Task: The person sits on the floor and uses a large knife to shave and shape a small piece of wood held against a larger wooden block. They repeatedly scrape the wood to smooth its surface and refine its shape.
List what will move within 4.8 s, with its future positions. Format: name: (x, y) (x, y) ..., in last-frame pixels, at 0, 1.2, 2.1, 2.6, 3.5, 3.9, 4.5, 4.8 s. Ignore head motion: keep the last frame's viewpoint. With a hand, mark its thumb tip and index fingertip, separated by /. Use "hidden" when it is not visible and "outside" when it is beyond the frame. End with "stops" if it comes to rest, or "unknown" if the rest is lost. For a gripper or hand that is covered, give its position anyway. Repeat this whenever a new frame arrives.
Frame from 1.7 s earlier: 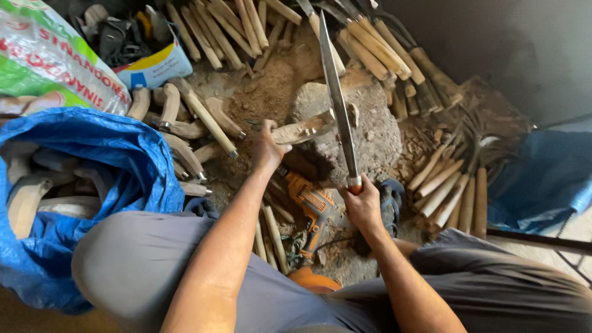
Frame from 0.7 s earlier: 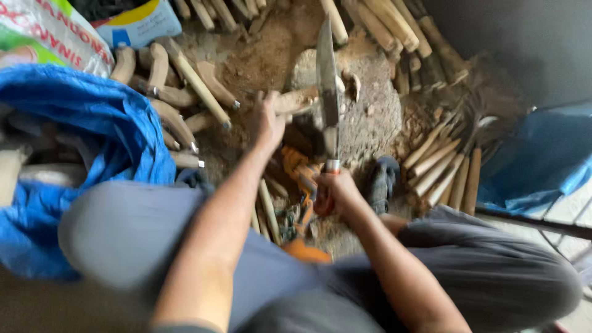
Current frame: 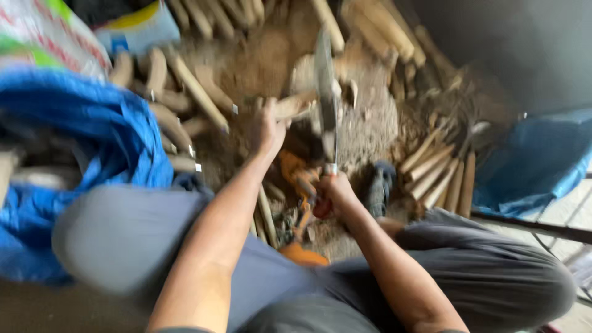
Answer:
large knife with orange handle: (328, 120) (337, 103) (320, 113) (349, 111) (323, 116) (401, 74) (330, 121) (429, 79)
small curved wooden handle piece: (294, 105) (294, 116) (289, 120) (299, 109) (289, 124) (297, 114) (292, 107) (298, 111)
left hand: (289, 140)/(277, 123) (275, 124)/(275, 116) (283, 138)/(275, 119) (280, 128)/(273, 109) (286, 123)/(273, 103) (281, 131)/(269, 112) (280, 125)/(270, 111) (286, 126)/(276, 114)
right hand: (315, 193)/(318, 193) (333, 178)/(338, 173) (326, 177)/(331, 170) (341, 168)/(341, 171) (326, 176)/(320, 168) (351, 159)/(355, 163) (328, 188)/(335, 188) (360, 159)/(368, 168)

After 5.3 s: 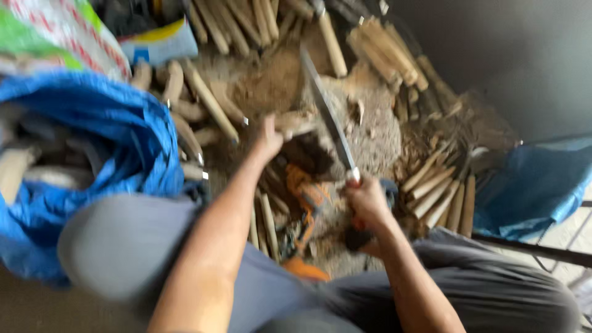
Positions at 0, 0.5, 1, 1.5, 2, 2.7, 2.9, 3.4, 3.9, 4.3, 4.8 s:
large knife with orange handle: (335, 130) (322, 148) (388, 105) (331, 144) (354, 125) (332, 127) (329, 131) (329, 140) (313, 142) (395, 96) (326, 141)
small curved wooden handle piece: (296, 123) (293, 147) (303, 126) (302, 132) (306, 123) (301, 127) (300, 122) (301, 140) (301, 147) (308, 135) (296, 142)
left hand: (283, 133)/(276, 117) (285, 137)/(275, 121) (287, 148)/(280, 129) (279, 136)/(281, 124) (283, 135)/(283, 122) (278, 142)/(282, 127) (283, 136)/(273, 127) (280, 140)/(282, 122) (285, 148)/(288, 134) (292, 158)/(287, 138) (286, 155)/(281, 133)
right hand: (341, 191)/(347, 187) (330, 197)/(331, 200) (355, 172)/(365, 175) (321, 191)/(326, 192) (347, 180)/(344, 182) (333, 196)/(331, 194) (315, 198)/(319, 202) (319, 193)/(324, 188) (306, 196)/(319, 194) (359, 172)/(368, 169) (327, 199)/(334, 196)

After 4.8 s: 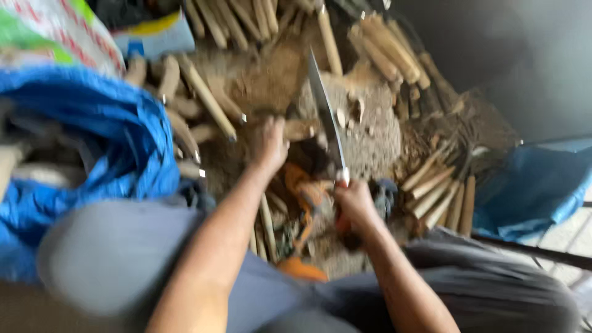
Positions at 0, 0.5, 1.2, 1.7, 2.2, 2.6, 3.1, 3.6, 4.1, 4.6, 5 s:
large knife with orange handle: (330, 130) (326, 132) (325, 129) (341, 116) (326, 101) (326, 115) (312, 153) (339, 139) (337, 139) (326, 126) (349, 101)
small curved wooden handle piece: (299, 129) (301, 130) (296, 126) (298, 126) (293, 99) (300, 102) (295, 140) (259, 148) (282, 134) (316, 111) (323, 108)
left hand: (287, 141)/(283, 118) (288, 135)/(282, 111) (280, 122)/(281, 101) (292, 132)/(284, 113) (288, 120)/(279, 105) (300, 103)/(279, 88) (302, 89)/(301, 92) (258, 178)/(252, 152) (276, 140)/(270, 139) (323, 115)/(307, 101) (321, 122)/(316, 94)
right hand: (328, 189)/(336, 187) (320, 182)/(325, 181) (325, 170)/(333, 181) (343, 178)/(351, 169) (330, 187)/(333, 194) (313, 179)/(318, 176) (311, 205)/(316, 197) (332, 192)/(337, 186) (331, 188)/(334, 185) (332, 189)/(339, 187) (348, 180)/(351, 181)

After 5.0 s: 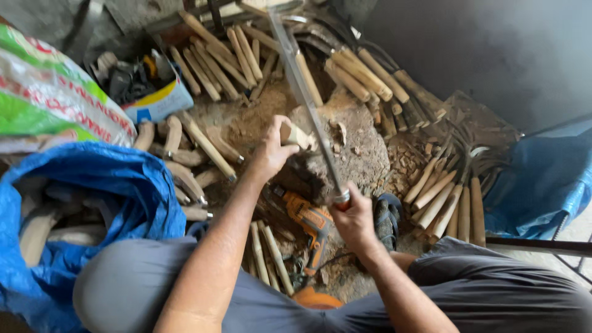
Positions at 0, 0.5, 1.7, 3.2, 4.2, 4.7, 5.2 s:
large knife with orange handle: (316, 125) (309, 124) (361, 117) (367, 115) (324, 123) (322, 116) (304, 133)
small curved wooden handle piece: (296, 135) (292, 124) (298, 126) (293, 125) (293, 138) (290, 122) (282, 124)
left hand: (297, 148)/(287, 124) (295, 134)/(286, 115) (296, 137)/(284, 116) (292, 140)/(281, 121) (293, 138)/(281, 113) (289, 134)/(278, 113) (283, 138)/(273, 116)
right hand: (330, 199)/(334, 199) (328, 204)/(330, 198) (339, 196)/(348, 198) (338, 192)/(345, 196) (335, 200)/(337, 197) (330, 203)/(335, 204) (326, 215)/(322, 204)

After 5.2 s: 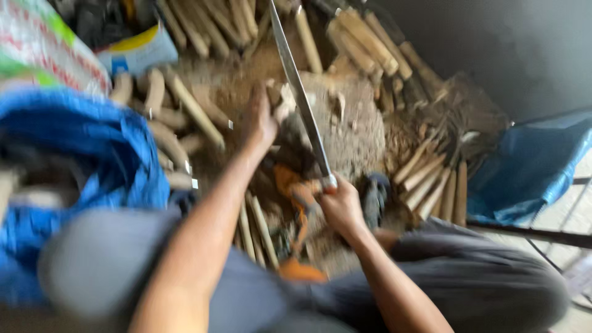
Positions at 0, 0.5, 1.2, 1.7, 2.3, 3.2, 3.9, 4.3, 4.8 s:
large knife with orange handle: (305, 111) (311, 114) (341, 104) (302, 117) (305, 113) (313, 115) (303, 130) (383, 92) (347, 97)
small curved wooden handle piece: (282, 100) (286, 97) (295, 107) (279, 105) (282, 105) (294, 101) (280, 114) (288, 109) (290, 105)
left hand: (282, 115)/(273, 90) (277, 117)/(271, 84) (289, 114)/(279, 90) (290, 97)/(281, 75) (287, 121)/(269, 88) (299, 113)/(283, 95) (284, 109)/(273, 92) (292, 119)/(276, 99) (290, 113)/(277, 95)
right hand: (323, 197)/(320, 186) (319, 197)/(324, 192) (334, 177)/(344, 177) (312, 187)/(313, 176) (314, 194)/(317, 188) (325, 180)/(328, 175) (305, 189)/(309, 189) (332, 173)/(336, 174) (331, 177)/(340, 182)

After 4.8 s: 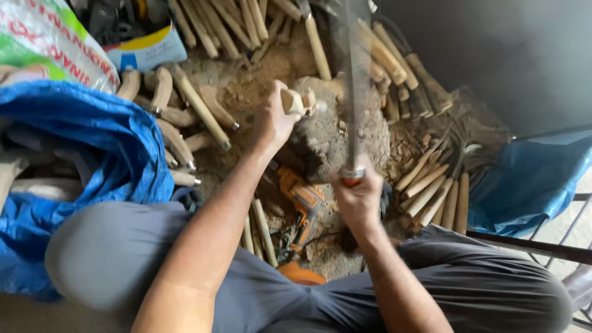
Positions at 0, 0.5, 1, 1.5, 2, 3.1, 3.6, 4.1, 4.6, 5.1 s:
large knife with orange handle: (356, 97) (314, 114) (306, 129) (400, 96) (335, 96) (310, 122) (315, 118) (315, 114) (312, 130) (445, 83)
small curved wooden handle piece: (298, 103) (292, 99) (290, 111) (296, 105) (299, 102) (297, 103) (300, 99) (288, 100) (284, 118) (296, 100)
left hand: (297, 111)/(285, 91) (297, 108)/(289, 87) (293, 106)/(290, 85) (297, 115)/(286, 95) (296, 111)/(287, 91) (299, 96)/(286, 70) (299, 109)/(289, 91) (297, 113)/(284, 92) stops
right hand: (335, 176)/(345, 181) (313, 188)/(317, 186) (318, 178)/(317, 180) (337, 170)/(339, 177) (331, 171)/(337, 173) (317, 172)/(317, 171) (322, 187)/(332, 183) (315, 186)/(319, 182) (313, 186)/(315, 177) (362, 161)/(362, 169)

